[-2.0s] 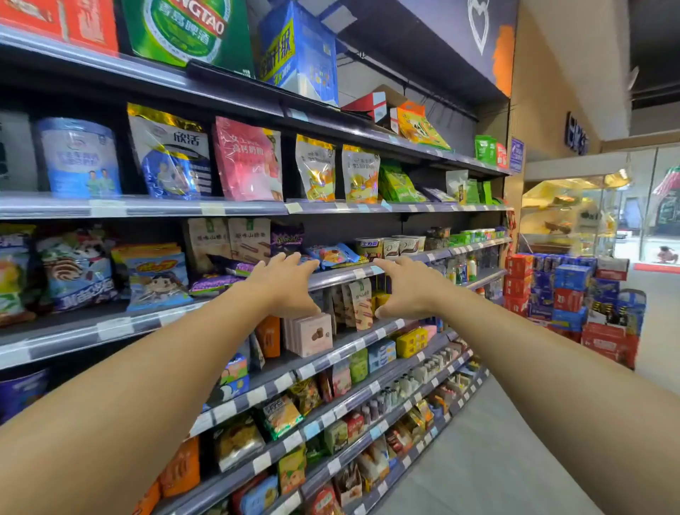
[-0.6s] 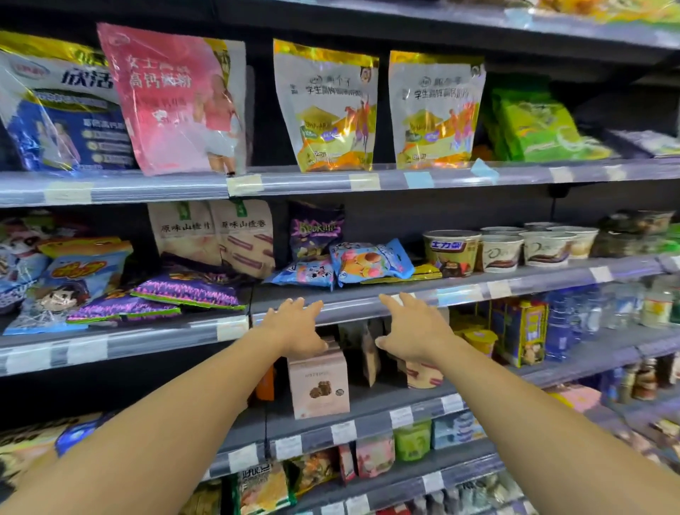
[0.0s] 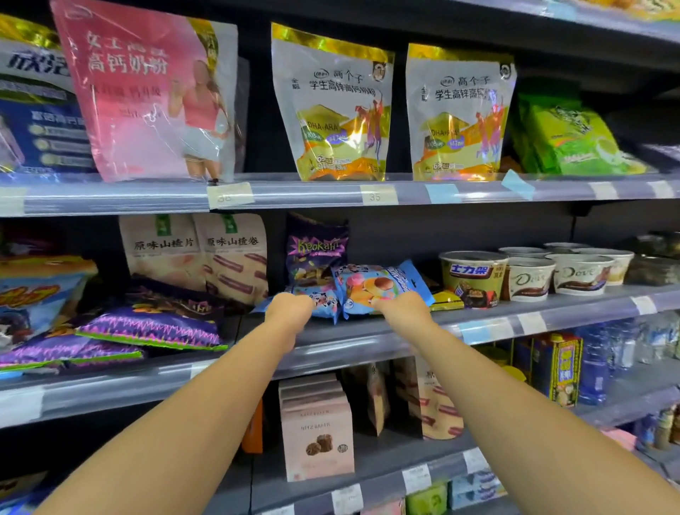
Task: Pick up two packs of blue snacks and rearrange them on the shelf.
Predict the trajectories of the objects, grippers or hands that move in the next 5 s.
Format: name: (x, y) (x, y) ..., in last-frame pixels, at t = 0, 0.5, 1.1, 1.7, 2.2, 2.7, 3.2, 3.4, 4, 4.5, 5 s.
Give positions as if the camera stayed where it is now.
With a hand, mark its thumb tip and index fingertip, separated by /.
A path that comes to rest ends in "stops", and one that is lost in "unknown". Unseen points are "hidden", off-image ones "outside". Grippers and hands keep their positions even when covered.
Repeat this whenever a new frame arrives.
blue Alpenliebe candy bag: (311, 301) (312, 298) (310, 290) (304, 277) (280, 324) (148, 382) outside hidden hidden outside outside
blue Alpenliebe candy bag: (379, 287) (379, 286) (384, 284) (401, 275) (414, 311) (335, 355) outside outside outside outside outside
left hand: (308, 306)/(304, 304) (307, 291)/(312, 295) (318, 284)/(324, 283) (301, 278)/(295, 280) (265, 321)/(274, 328) (141, 366)/(154, 369) outside unknown
right hand: (376, 302)/(388, 314) (362, 279)/(375, 284) (369, 268)/(379, 283) (397, 274)/(402, 281) (423, 315)/(418, 311) (346, 354)/(343, 342) outside outside outside outside outside

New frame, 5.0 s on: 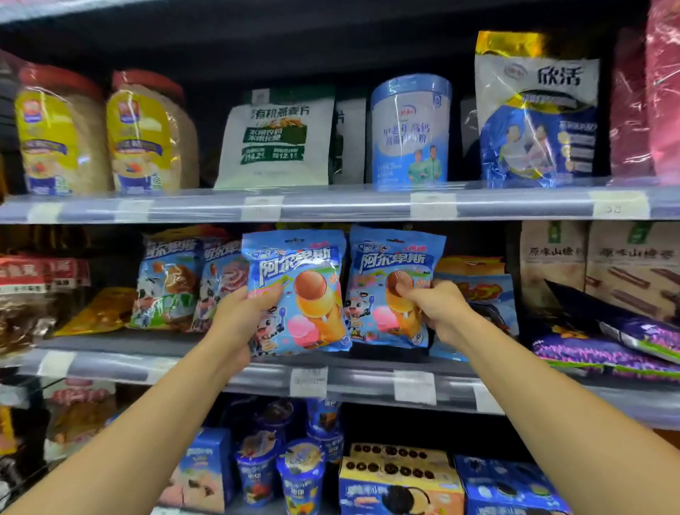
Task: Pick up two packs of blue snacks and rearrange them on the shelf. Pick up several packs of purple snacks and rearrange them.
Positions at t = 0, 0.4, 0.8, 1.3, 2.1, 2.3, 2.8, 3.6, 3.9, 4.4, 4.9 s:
blue Alpenliebe candy bag: (296, 291) (311, 286) (330, 285) (371, 283) (390, 302) (389, 301) (379, 297) stops
blue Alpenliebe candy bag: (391, 287) (391, 291) (396, 293) (417, 279) stops
left hand: (282, 289)/(286, 285) (297, 285)/(298, 283) (319, 284)/(318, 279) (363, 277)/(354, 273) (384, 301)/(366, 301) (383, 309)/(365, 300) (396, 319)/(347, 301) (560, 396)/(519, 302) (655, 425)/(586, 314) outside/(652, 301) (615, 324)/(576, 319)
right hand: (392, 289)/(400, 290) (386, 285)/(404, 290) (400, 293)/(423, 269) (418, 352)/(431, 317) (422, 389)/(440, 365) (422, 390)/(438, 360) (439, 395)/(443, 352) (660, 405)/(656, 314) outside outside outside

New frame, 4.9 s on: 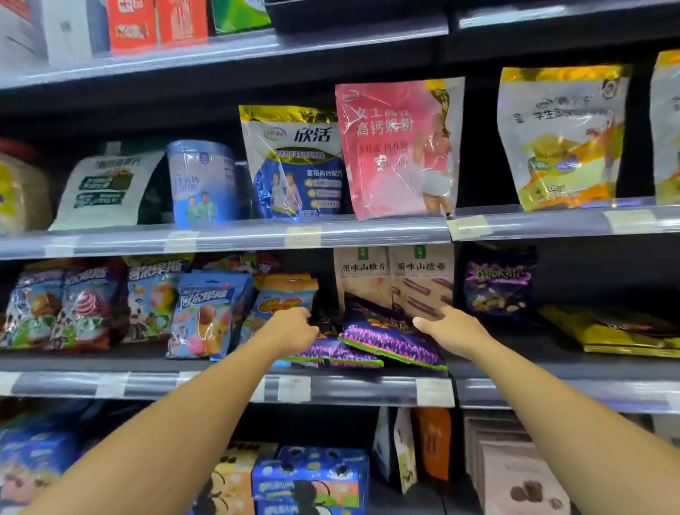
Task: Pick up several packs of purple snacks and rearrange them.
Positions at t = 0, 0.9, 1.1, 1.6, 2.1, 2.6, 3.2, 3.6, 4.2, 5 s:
purple Krokant candy bag: (331, 348) (349, 347) (350, 346) (355, 337) (396, 308) (453, 305) (450, 308) (483, 299) (520, 288) (516, 295)
purple Krokant candy bag: (391, 336) (403, 331) (406, 335) (443, 335) (540, 306) (518, 284) (505, 288) (499, 253) stops
left hand: (317, 325)/(309, 323) (351, 323)/(339, 338) (348, 328)/(340, 340) (342, 337)/(344, 335) (386, 320)/(390, 311) (455, 320)/(446, 312) (450, 321)/(450, 312) (481, 314)/(479, 304) (517, 300)/(507, 278) (547, 339)/(551, 300)
right hand: (413, 317)/(439, 310) (407, 325)/(421, 335) (418, 334)/(425, 338) (470, 343)/(466, 342) (566, 311)/(569, 307) (532, 289)/(529, 280) (515, 296)/(531, 295) (585, 301)/(575, 292) (609, 387)/(609, 374) (611, 387)/(611, 373)

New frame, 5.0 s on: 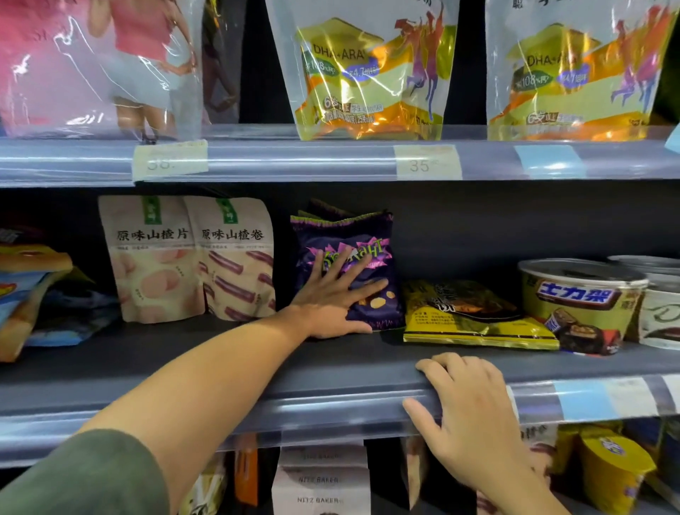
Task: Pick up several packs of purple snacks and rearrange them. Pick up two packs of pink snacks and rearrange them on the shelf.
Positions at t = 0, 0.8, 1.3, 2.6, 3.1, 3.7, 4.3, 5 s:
beige hawthorn slices pouch: (414, 467) (414, 467) (414, 467) (414, 467) (414, 467) (413, 445) (412, 446) outside
beige hawthorn rolls pouch: (537, 451) (537, 451) (537, 451) (537, 451) (537, 451) (518, 468) (519, 473) outside
left hand: (371, 328)/(383, 277) (351, 364)/(343, 332) outside/(318, 436) outside outside (439, 477)/(397, 462) (413, 461)/(411, 456) outside
right hand: (408, 398)/(419, 375) (404, 392)/(415, 363) outside/(423, 416) outside outside (538, 500)/(543, 464) (531, 499)/(528, 474) outside

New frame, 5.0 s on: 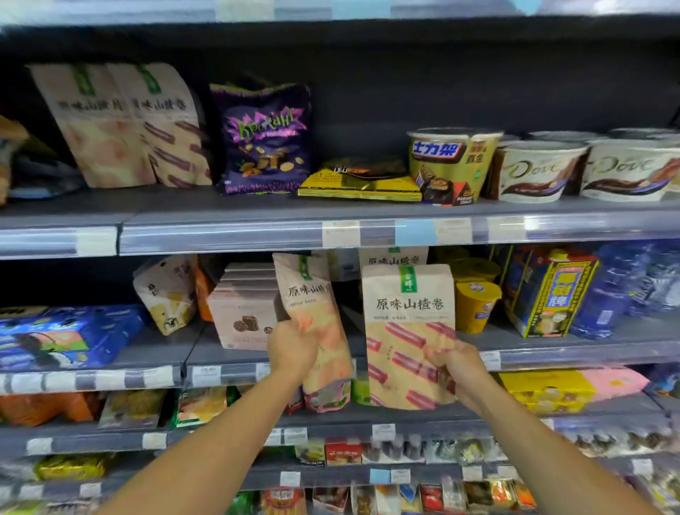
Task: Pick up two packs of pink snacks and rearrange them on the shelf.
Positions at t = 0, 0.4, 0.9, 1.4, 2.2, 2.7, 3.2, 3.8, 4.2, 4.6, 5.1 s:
beige hawthorn slices pouch: (313, 321) (275, 407) (76, 416) outside outside outside outside (1, 150) (32, 141) (54, 133) (62, 132)
beige hawthorn rolls pouch: (410, 336) (412, 387) (300, 369) (92, 336) (124, 181) (128, 138) (151, 136) (146, 132) stops
left hand: (323, 328)/(313, 339) (280, 416)/(265, 412) (34, 408)/(50, 427) outside outside outside outside outside (13, 146)/(6, 140) (33, 132)/(37, 129) (51, 140)/(57, 134)
right hand: (420, 351)/(422, 343) (423, 408)/(429, 399) (349, 359)/(328, 355) (145, 322)/(127, 326) (165, 177)/(142, 166) (164, 145)/(147, 131) (178, 137)/(189, 135) (153, 150)/(168, 141) (98, 248)/(137, 228) (101, 248)/(143, 227) (99, 243)/(142, 226)

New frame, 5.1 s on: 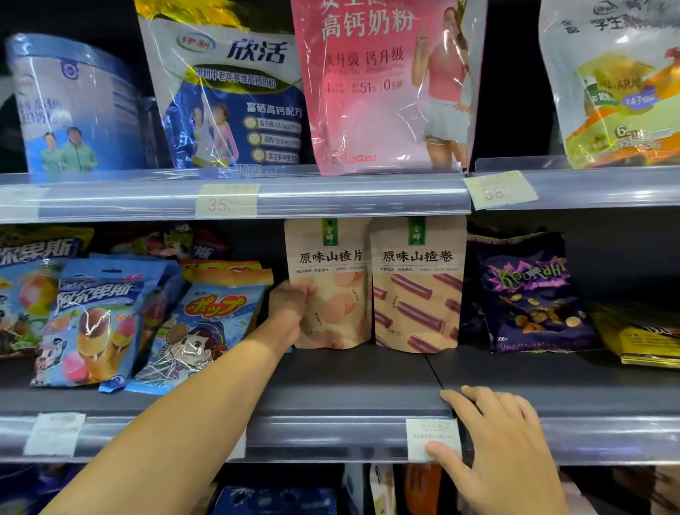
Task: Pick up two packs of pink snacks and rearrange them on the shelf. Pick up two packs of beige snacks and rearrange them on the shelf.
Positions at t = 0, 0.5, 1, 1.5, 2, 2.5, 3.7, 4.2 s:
beige hawthorn rolls pouch: (661, 492) (661, 492) (661, 492) (661, 492) (661, 492) (661, 492) outside (656, 493)
left hand: (312, 289)/(317, 283) (305, 287)/(310, 276) (338, 304)/(312, 268) outside/(580, 494) outside outside outside/(665, 469) (642, 505)/(654, 499)
right hand: (428, 439)/(448, 404) (430, 443)/(448, 402) (430, 440)/(447, 392) outside outside outside outside outside

